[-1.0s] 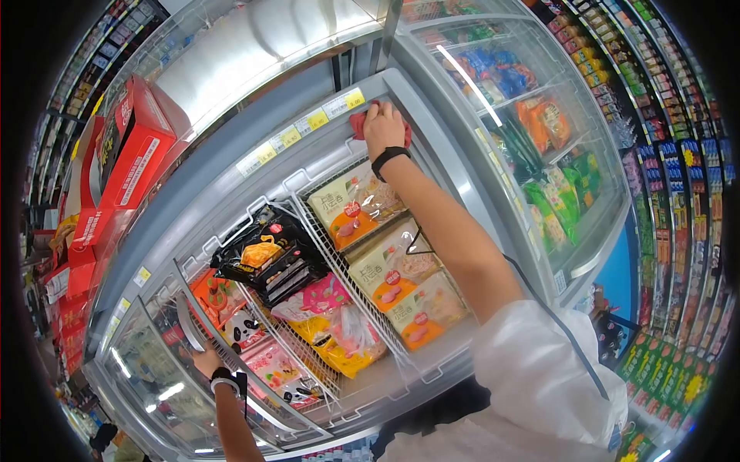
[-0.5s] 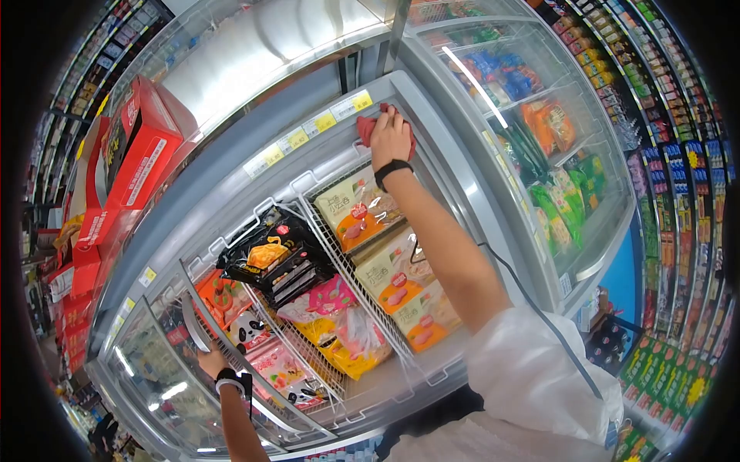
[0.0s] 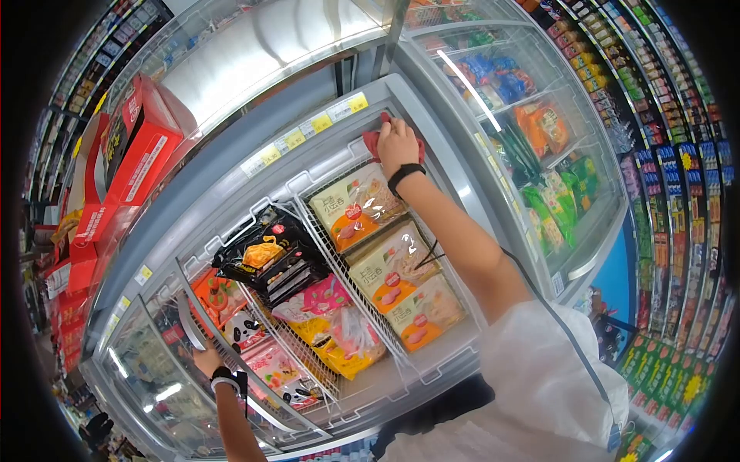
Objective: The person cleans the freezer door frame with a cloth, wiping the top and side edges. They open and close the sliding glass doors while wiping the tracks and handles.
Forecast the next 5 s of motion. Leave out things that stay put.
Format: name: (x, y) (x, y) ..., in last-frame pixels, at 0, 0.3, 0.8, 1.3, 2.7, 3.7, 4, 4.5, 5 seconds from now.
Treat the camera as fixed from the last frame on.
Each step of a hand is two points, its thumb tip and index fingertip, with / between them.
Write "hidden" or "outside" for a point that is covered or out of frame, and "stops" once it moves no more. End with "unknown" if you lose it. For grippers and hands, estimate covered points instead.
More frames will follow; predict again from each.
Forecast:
red cloth: (385, 139) (391, 119) (396, 118) (392, 118) (466, 253) (467, 256) (462, 252) (498, 348) (505, 341)
sliding glass freezer door with handle: (185, 366) (186, 367) (185, 366) (185, 366) (190, 367) (199, 384) (200, 387) (214, 384) (249, 384)
left hand: (207, 340)/(199, 343) (206, 341)/(199, 343) (206, 341)/(199, 343) (206, 340)/(200, 345) (206, 337)/(200, 342) (235, 372)/(227, 374) (232, 370)/(224, 374) (239, 359)/(232, 363) (288, 342)/(270, 345)
right hand: (387, 136)/(388, 128) (403, 128)/(402, 117) (383, 124)/(386, 116) (378, 119)/(382, 112) (468, 272)/(471, 243) (459, 264)/(461, 254) (455, 260)/(458, 247) (502, 358)/(508, 346) (508, 345)/(512, 334)

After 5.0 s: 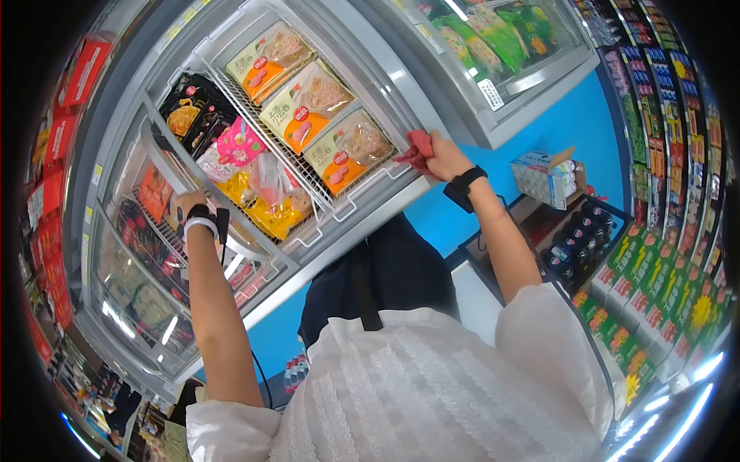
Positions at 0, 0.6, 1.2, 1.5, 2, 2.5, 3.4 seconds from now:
red cloth: (417, 150) (389, 126) (418, 162) (416, 158) (336, 212) (407, 173) (398, 170)
sliding glass freezer door with handle: (168, 240) (179, 231) (179, 226) (175, 224) (175, 222) (177, 224) (179, 229)
left hand: (200, 189)/(188, 199) (213, 179)/(198, 175) (214, 180)/(200, 178) (208, 179)/(200, 178) (207, 178)/(199, 182) (210, 178)/(200, 182) (217, 181)/(194, 184)
right hand: (422, 155)/(427, 142) (397, 128)/(397, 117) (413, 166)/(414, 160) (414, 160)/(414, 153) (351, 217)/(349, 194) (428, 168)/(416, 159) (398, 178)/(391, 167)

